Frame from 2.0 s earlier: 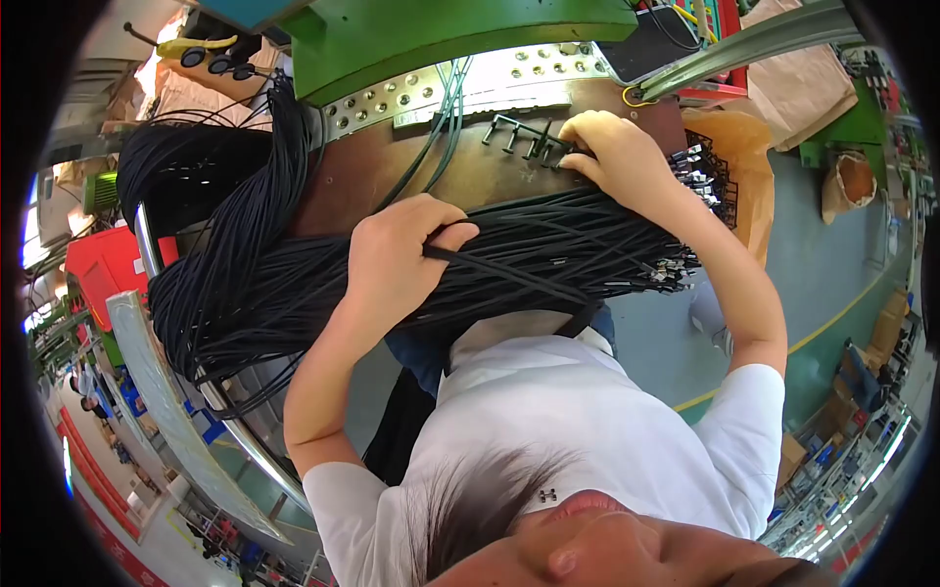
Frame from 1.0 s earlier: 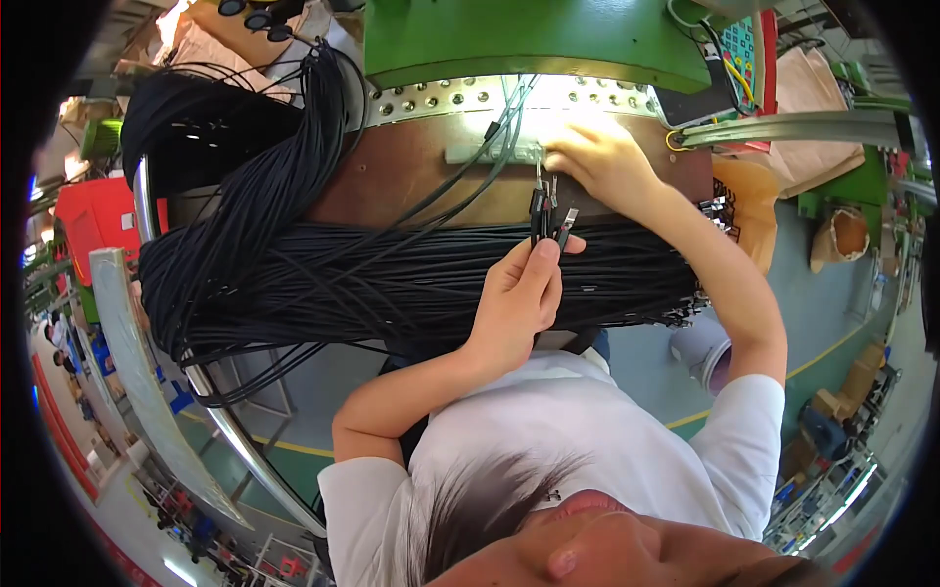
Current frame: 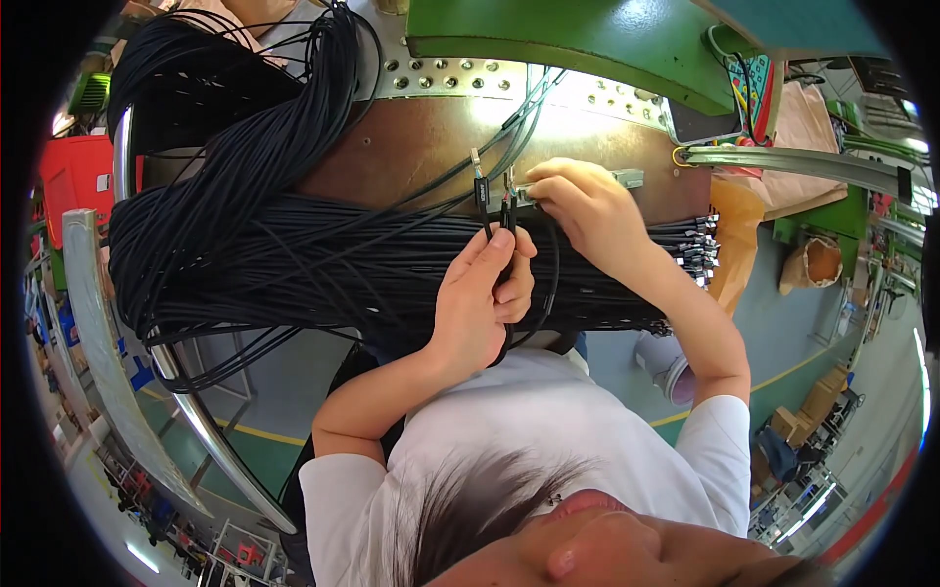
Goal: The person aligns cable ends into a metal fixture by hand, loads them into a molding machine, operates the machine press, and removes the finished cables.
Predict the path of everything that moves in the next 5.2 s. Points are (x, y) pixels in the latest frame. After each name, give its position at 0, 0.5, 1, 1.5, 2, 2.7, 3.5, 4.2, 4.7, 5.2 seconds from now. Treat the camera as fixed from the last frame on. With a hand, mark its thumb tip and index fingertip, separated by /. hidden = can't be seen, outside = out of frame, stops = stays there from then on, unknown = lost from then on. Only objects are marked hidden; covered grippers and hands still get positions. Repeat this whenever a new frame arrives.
slotted metal fixture bar: (570, 186) (564, 188) (562, 189) (550, 192) (564, 188) (577, 192) (565, 185) (563, 193) (563, 193) (556, 197)
slotted metal fixture bar: hidden hidden hidden hidden hidden hidden hidden hidden (500, 75) (551, 105)
black plastic molding runner: hidden hidden hidden hidden hidden hidden hidden hidden (491, 75) (548, 115)
bunch of four black cables: (507, 139) (507, 139) (507, 139) (507, 139) (507, 139) (507, 139) (507, 139) (525, 121) (459, 259) hidden
bunch of four black cables: (508, 242) (529, 251) (557, 252) (564, 246) (572, 244) (579, 268) (576, 259) (576, 259) (576, 259) (563, 273)
left hand: (502, 229)/(531, 243) (505, 235)/(535, 253) (549, 252)/(578, 274) (565, 267)/(606, 279) (583, 265)/(615, 282) (524, 217)/(523, 191) (509, 173)/(512, 163) (537, 59)/(563, 88) (487, 276)/(475, 321) (408, 185)/(420, 194)
right hand: (539, 206)/(536, 191) (571, 203)/(566, 188) (588, 213)/(577, 206) (599, 201)/(594, 191) (611, 206)/(603, 198) (626, 204)/(631, 191) (621, 212)/(618, 202) (626, 50)/(624, 46) (547, 75)/(540, 71) (592, 207)/(576, 176)

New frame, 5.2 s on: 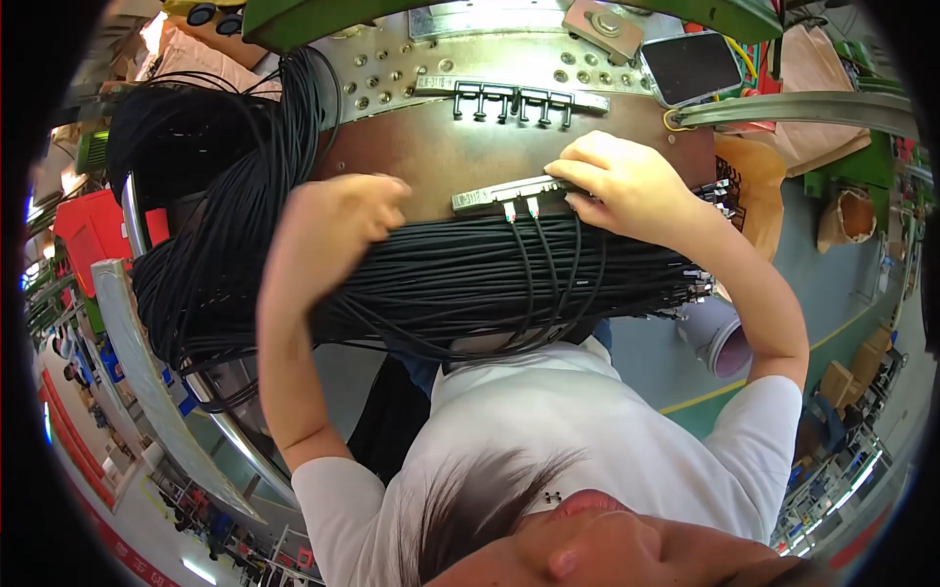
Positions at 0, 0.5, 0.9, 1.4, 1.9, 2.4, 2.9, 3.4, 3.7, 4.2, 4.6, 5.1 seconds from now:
slotted metal fixture bar: (513, 92) (513, 92) (513, 92) (513, 92) (513, 92) (513, 92) (513, 92) (513, 92) (541, 113) (591, 144) stops
black plastic molding runner: (513, 101) (513, 101) (513, 101) (513, 101) (513, 101) (513, 101) (513, 101) (513, 101) (526, 123) (571, 110) (543, 105) hidden
bunch of four black cables: (555, 264) (544, 256) (474, 94) (497, 99) (477, 139) stops
bunch of four black cables: hidden hidden hidden hidden hidden hidden hidden hidden hidden (408, 213) (676, 257) (560, 244)
left hand: (382, 201)/(399, 205) (504, 239)/(515, 245) (483, 14)/(505, 26) (459, 27)/(458, 28) (433, 33)/(420, 22) (405, 332)/(399, 315) (418, 305)/(407, 286) (483, 376)/(497, 336) (454, 259)/(428, 204) (406, 233)/(406, 223) (706, 256)/(692, 271) (574, 275)/(594, 281)
right hand: (581, 189)/(555, 160) (554, 189)/(534, 169) (535, 23)/(520, 2) (541, 26)/(545, 24) (572, 28)/(574, 17) (677, 289)/(668, 265) (672, 290)/(663, 262) (649, 285)/(636, 267) (565, 133)/(571, 93) (768, 170)/(774, 182) (586, 97)/(588, 72) (716, 164)/(718, 145)

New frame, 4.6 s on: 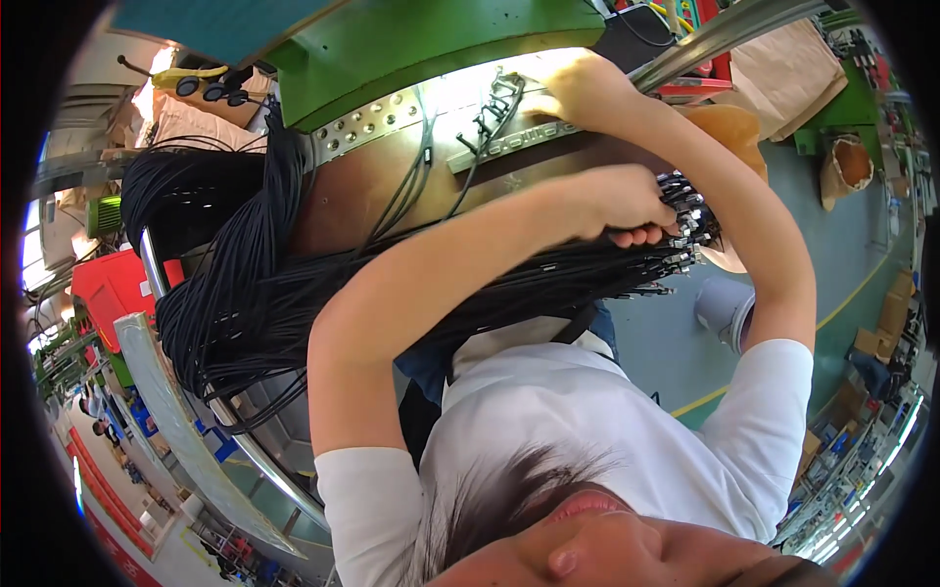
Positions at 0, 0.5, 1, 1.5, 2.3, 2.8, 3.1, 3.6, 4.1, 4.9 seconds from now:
slotted metal fixture bar: (524, 138) (524, 138) (524, 138) (497, 179) (498, 174) (515, 172) (509, 172) (517, 169) (491, 174) (513, 174)
bunch of four black cables: (646, 227) (522, 232) (510, 234) (483, 233) (513, 250) (486, 232) (487, 234) (431, 284) (521, 225) (537, 234)
left hand: (675, 219)/(667, 238) (538, 258)/(562, 262) (521, 241)/(543, 234) (495, 240)/(517, 239) (500, 265)/(521, 263) (472, 228)/(508, 233) (474, 225)/(509, 232) (352, 277)/(391, 233) (523, 257)/(555, 252) (527, 248)/(545, 276)
right hand: (533, 98)/(531, 74) (660, 126)/(652, 105) (527, 226)/(519, 231) (531, 167)/(521, 147) (525, 163)/(517, 153) (507, 180)/(499, 172) (507, 177)/(498, 171) (541, 179)/(530, 166) (502, 183)/(484, 182) (564, 174)/(557, 162)

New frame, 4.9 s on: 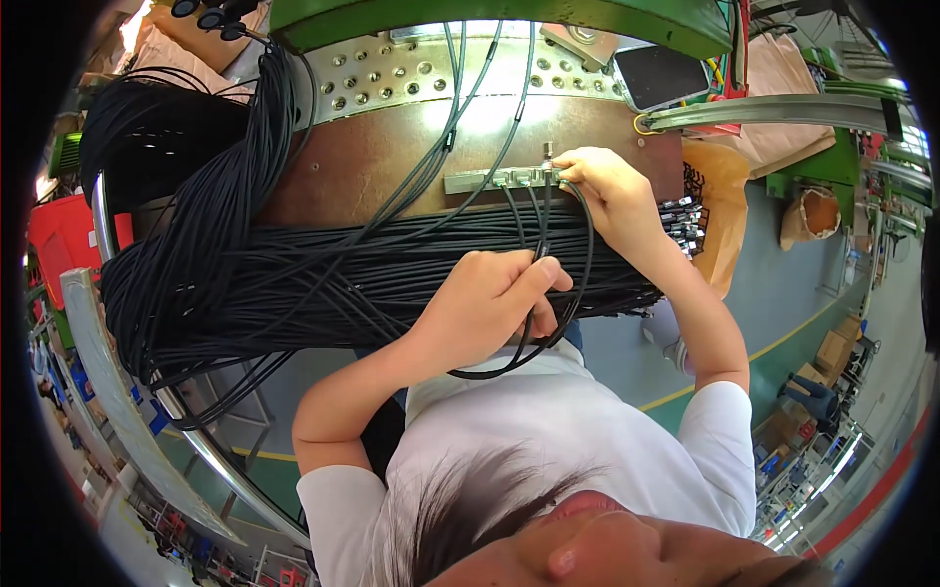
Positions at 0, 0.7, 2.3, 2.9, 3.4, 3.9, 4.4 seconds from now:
bunch of four black cables: (457, 141) (457, 141) (291, 91) hidden hidden hidden hidden
bunch of four black cables: (548, 247) (563, 250) (548, 269) (465, 111) (499, 118) stops
left hand: (547, 264)/(554, 293) (573, 305)/(541, 318) (281, 170)/(298, 166) (453, 13)/(465, 15) (432, 11)/(417, 2) (450, 28)/(434, 20) (422, 37)/(411, 26)
right hand: (579, 187)/(576, 175) (589, 190)/(589, 179) (547, 194)/(535, 165) outside (549, 25)/(543, 11) (592, 5)/outside (610, 5)/outside

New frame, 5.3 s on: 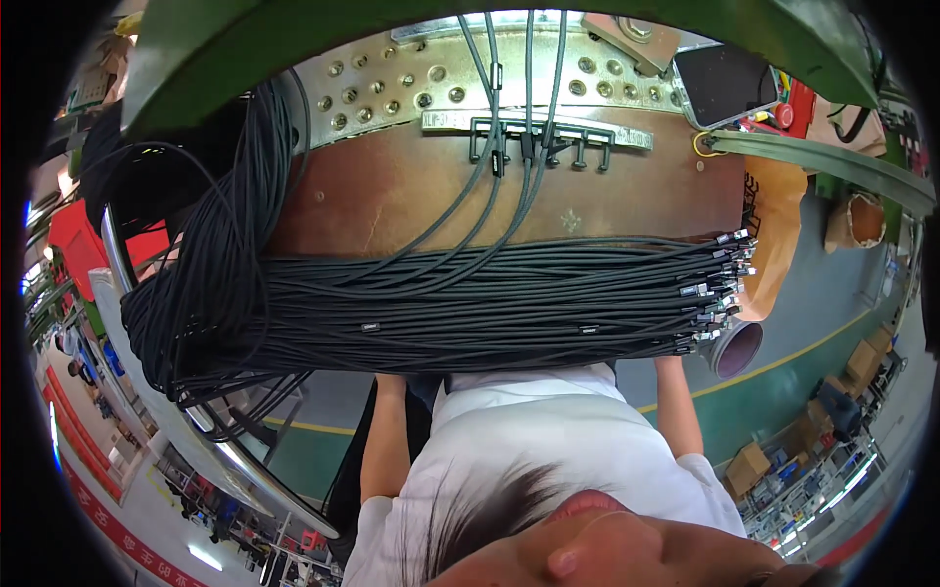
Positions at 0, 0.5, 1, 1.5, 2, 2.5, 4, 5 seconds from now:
slotted metal fixture bar: (538, 128) (538, 128) (538, 128) (538, 128) (538, 128) (587, 156) (559, 283) (551, 276)
black plastic molding runner: (540, 144) (540, 144) (540, 144) (647, 202) hidden hidden hidden hidden
bunch of four black cables: hidden hidden hidden (387, 248) (408, 245) (695, 282) (533, 331) (546, 345)
left hand: (433, 337)/(430, 316) (411, 312)/(397, 293) (487, 412)/(499, 361) (403, 269)/(384, 217) (377, 259)/(383, 252) (703, 293)/(680, 264) (543, 327)/(568, 335) (531, 333)/(565, 332)
right hand: (682, 309)/(670, 286) (650, 294)/(659, 271) (759, 238)/(760, 205) (668, 199)/(661, 158) (597, 128)/(592, 100) (612, 153)/(610, 136) (582, 264)/(571, 253) (595, 251)/(603, 245)

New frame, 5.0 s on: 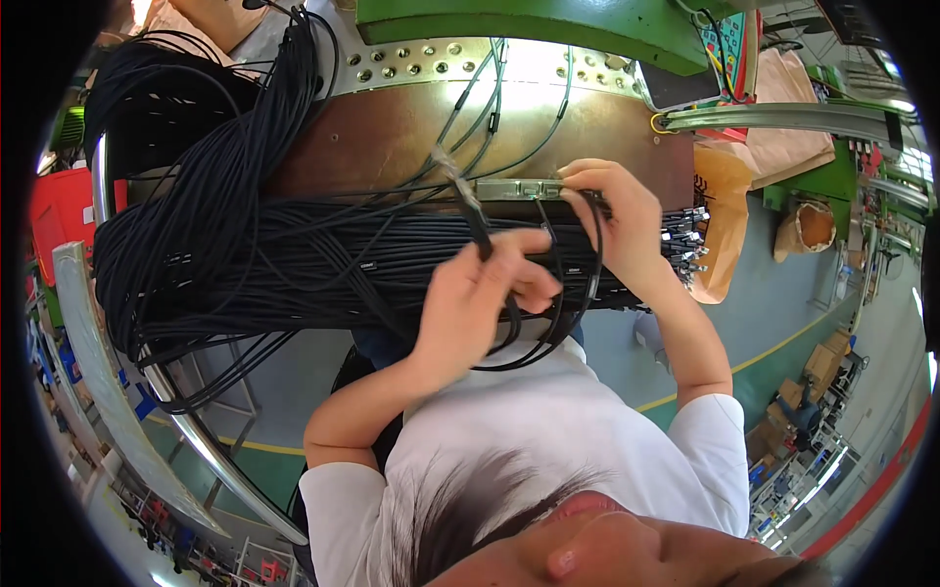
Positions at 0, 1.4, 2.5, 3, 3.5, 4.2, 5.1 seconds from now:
slotted metal fixture bar: (546, 189) (557, 185) (564, 189) (569, 180) (569, 180) (531, 90) hidden
slotted metal fixture bar: hidden hidden hidden hidden (520, 65) hidden (531, 90)
black plastic molding runner: hidden hidden hidden hidden (498, 54) hidden (539, 134)
bunch of four black cables: (491, 129) (491, 129) (491, 129) (526, 90) (466, 127) hidden hidden
bunch of four black cables: (540, 264) (566, 259) (591, 251) (591, 251) (591, 251) (561, 197) (522, 84)
left hand: (526, 253)/(553, 261) (563, 290)/(567, 327) (547, 263)/(557, 245) (531, 20)/(535, 27) (475, 152)/(446, 187) (580, 240)/(596, 263) (470, 17)/(504, 26)
right hand: (573, 194)/(581, 184) (603, 199)/(605, 189) (619, 210)/(615, 204) (574, 23)/(549, 8) (536, 65)/(528, 48) (559, 121)/(546, 95) (551, 74)/(546, 80)

